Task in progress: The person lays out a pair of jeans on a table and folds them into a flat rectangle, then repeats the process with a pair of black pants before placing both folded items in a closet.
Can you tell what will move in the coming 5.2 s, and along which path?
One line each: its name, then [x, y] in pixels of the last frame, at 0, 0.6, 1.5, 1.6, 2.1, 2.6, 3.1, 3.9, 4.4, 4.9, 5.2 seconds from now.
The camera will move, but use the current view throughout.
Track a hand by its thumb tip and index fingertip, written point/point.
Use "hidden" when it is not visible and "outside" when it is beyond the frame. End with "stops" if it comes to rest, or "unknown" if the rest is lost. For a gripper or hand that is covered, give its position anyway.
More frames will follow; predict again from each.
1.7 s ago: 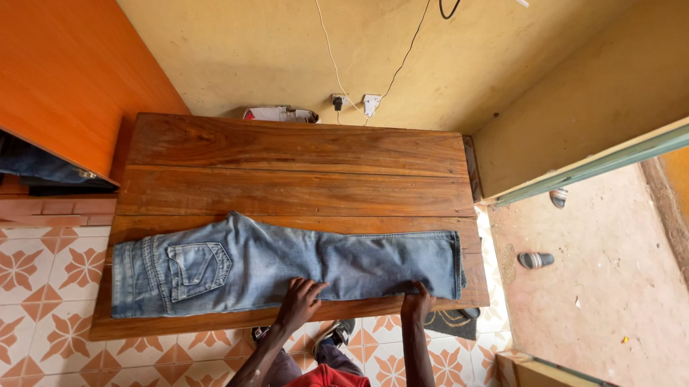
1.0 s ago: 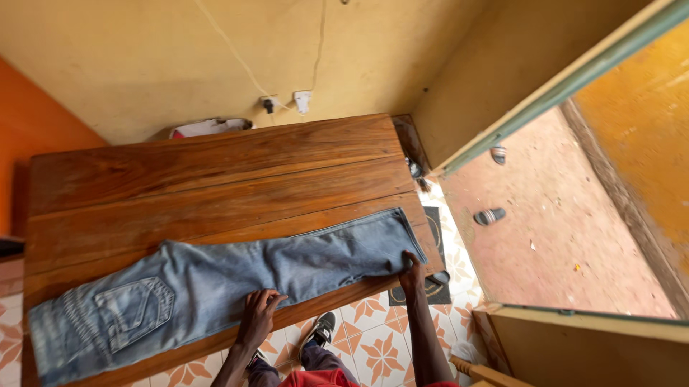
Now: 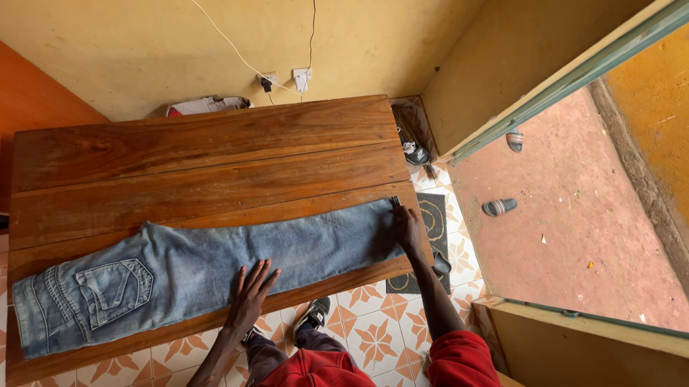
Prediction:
light blue jeans: [210, 275] [223, 270] [250, 267] [251, 269] [169, 308] [59, 331] [17, 338] [18, 342] [88, 320] [141, 297] [116, 307]
left hand: [253, 291]/[277, 269] [279, 297]/[291, 273] [364, 276]/[368, 253] [364, 276]/[369, 253] [314, 237]/[318, 223] [209, 258]/[198, 239] [103, 291]/[95, 265] [47, 295]/[27, 296] [113, 286]/[96, 280] [141, 275]/[127, 269] [173, 275]/[156, 256]
right hand: [400, 218]/[394, 210] [400, 228]/[400, 213] [398, 241]/[415, 247] [399, 243]/[415, 243] [330, 268]/[340, 253] [199, 309]/[186, 290] [198, 301]/[178, 276] [221, 299]/[194, 280] [273, 283]/[255, 263] [301, 280]/[277, 253] [298, 282]/[277, 255]

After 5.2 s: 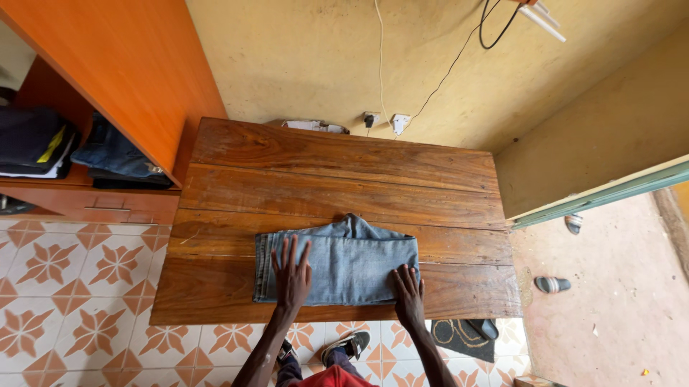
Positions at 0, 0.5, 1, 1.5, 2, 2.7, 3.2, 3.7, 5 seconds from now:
light blue jeans: [338, 266] [338, 266] [338, 266] [338, 266] [330, 271] stops
left hand: [305, 261]/[301, 241] [294, 268]/[282, 245] [295, 264]/[282, 243] [295, 265]/[283, 244] [335, 232]/[326, 214] [328, 244]/[339, 239] [329, 245]/[334, 245] [330, 248]/[335, 243] [337, 306]/[335, 241]
right hand: [405, 296]/[394, 267] [391, 310]/[376, 280] [329, 270]/[332, 250] [371, 255]/[383, 237] [344, 260]/[352, 242] [340, 257]/[343, 250] [342, 246]/[343, 243] [345, 248]/[347, 241] [389, 281]/[391, 249]

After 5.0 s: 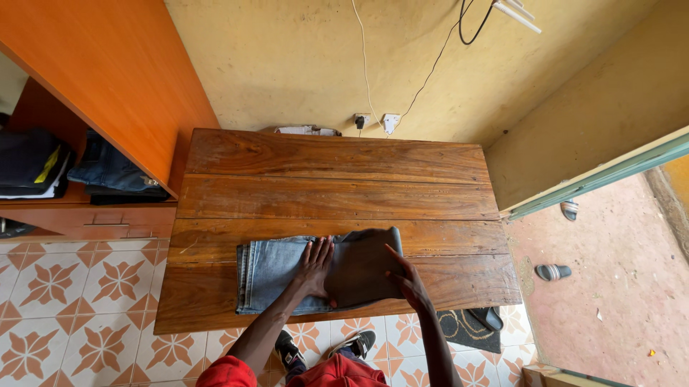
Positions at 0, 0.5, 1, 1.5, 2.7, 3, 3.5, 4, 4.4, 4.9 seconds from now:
light blue jeans: [323, 272] [290, 275] [287, 271] [284, 274] [280, 273] [280, 273] [285, 278] [262, 286] [201, 299] [142, 302]
left hand: [338, 304]/[332, 241] [335, 271]/[333, 242] [266, 267]/[267, 255] [243, 258]/[253, 255] [262, 270]/[250, 252] [257, 264]/[239, 250] [258, 273]/[239, 285] [249, 279]/[211, 283] [191, 297]/[177, 303] [134, 303]/[135, 296]
right hand: [387, 275]/[387, 245] [328, 282]/[315, 251] [272, 284]/[263, 256] [251, 290]/[244, 263] [286, 259]/[291, 236] [287, 257]/[291, 234] [297, 280]/[300, 257] [278, 279]/[287, 255] [224, 287]/[236, 263] [174, 286]/[180, 259]

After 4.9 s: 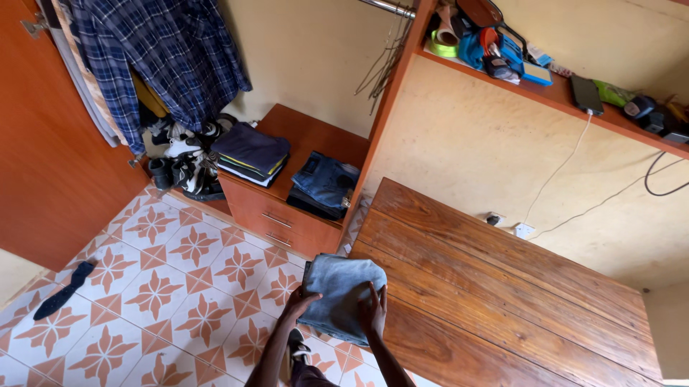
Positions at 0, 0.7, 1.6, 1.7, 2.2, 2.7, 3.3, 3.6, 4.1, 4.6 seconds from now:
light blue jeans: [341, 296] [273, 218] [314, 180] [321, 174] [321, 170] [320, 172] [321, 177] [324, 176] [324, 176] [328, 162]
left hand: [326, 293]/[318, 288] [293, 228]/[291, 206] [297, 162]/[301, 169] [306, 160]/[309, 164] [313, 156]/[310, 159] [313, 160]/[303, 143] [305, 161]/[298, 156] [285, 164]/[286, 178] [294, 178]/[286, 188] [306, 172]/[303, 180]
right hand: [358, 295]/[371, 275] [304, 212]/[293, 214] [342, 181]/[346, 185] [348, 176]/[362, 175] [345, 171]/[359, 165] [333, 172]/[345, 163] [332, 173]/[345, 163] [321, 183]/[337, 174] [335, 197]/[336, 213] [341, 182]/[333, 189]

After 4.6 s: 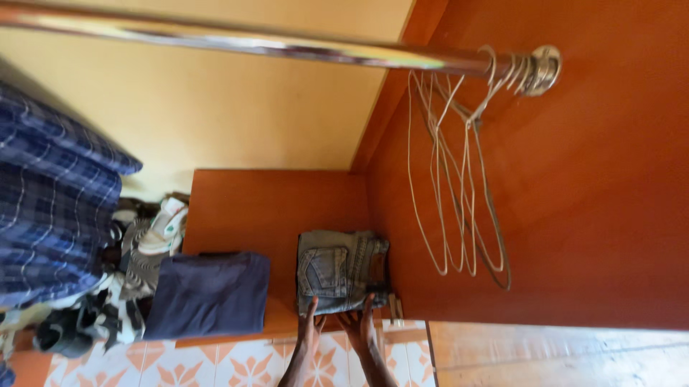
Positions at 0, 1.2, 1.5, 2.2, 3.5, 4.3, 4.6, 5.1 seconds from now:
light blue jeans: [341, 270] [333, 190] [333, 190] [333, 190] hidden hidden hidden hidden
stack of folded dark jeans: [344, 301] [330, 227] [330, 227] [330, 227] hidden hidden hidden hidden
left hand: [315, 295]/[307, 292] [337, 272]/[319, 260] [338, 308]/[322, 290] outside outside outside outside outside
right hand: [374, 292]/[355, 289] [350, 263]/[340, 270] [346, 295]/[334, 297] unknown

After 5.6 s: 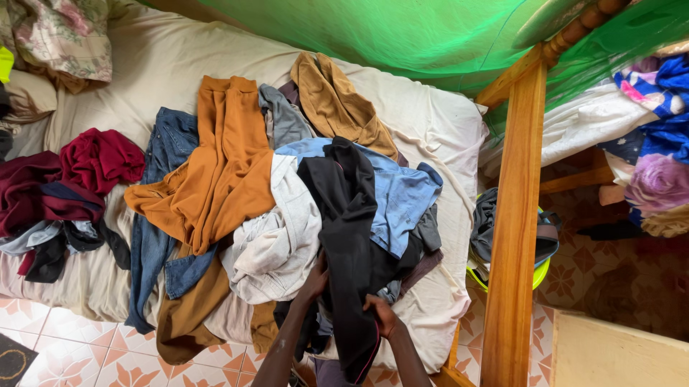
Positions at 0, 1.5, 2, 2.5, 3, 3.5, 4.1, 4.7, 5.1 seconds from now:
black pants with pink piping: [347, 249] [196, 348] outside outside outside outside outside outside outside
left hand: [335, 262]/[327, 243] outside outside outside outside outside outside outside outside
right hand: [363, 303]/[358, 302] [216, 360]/[188, 320] outside outside outside outside outside outside outside

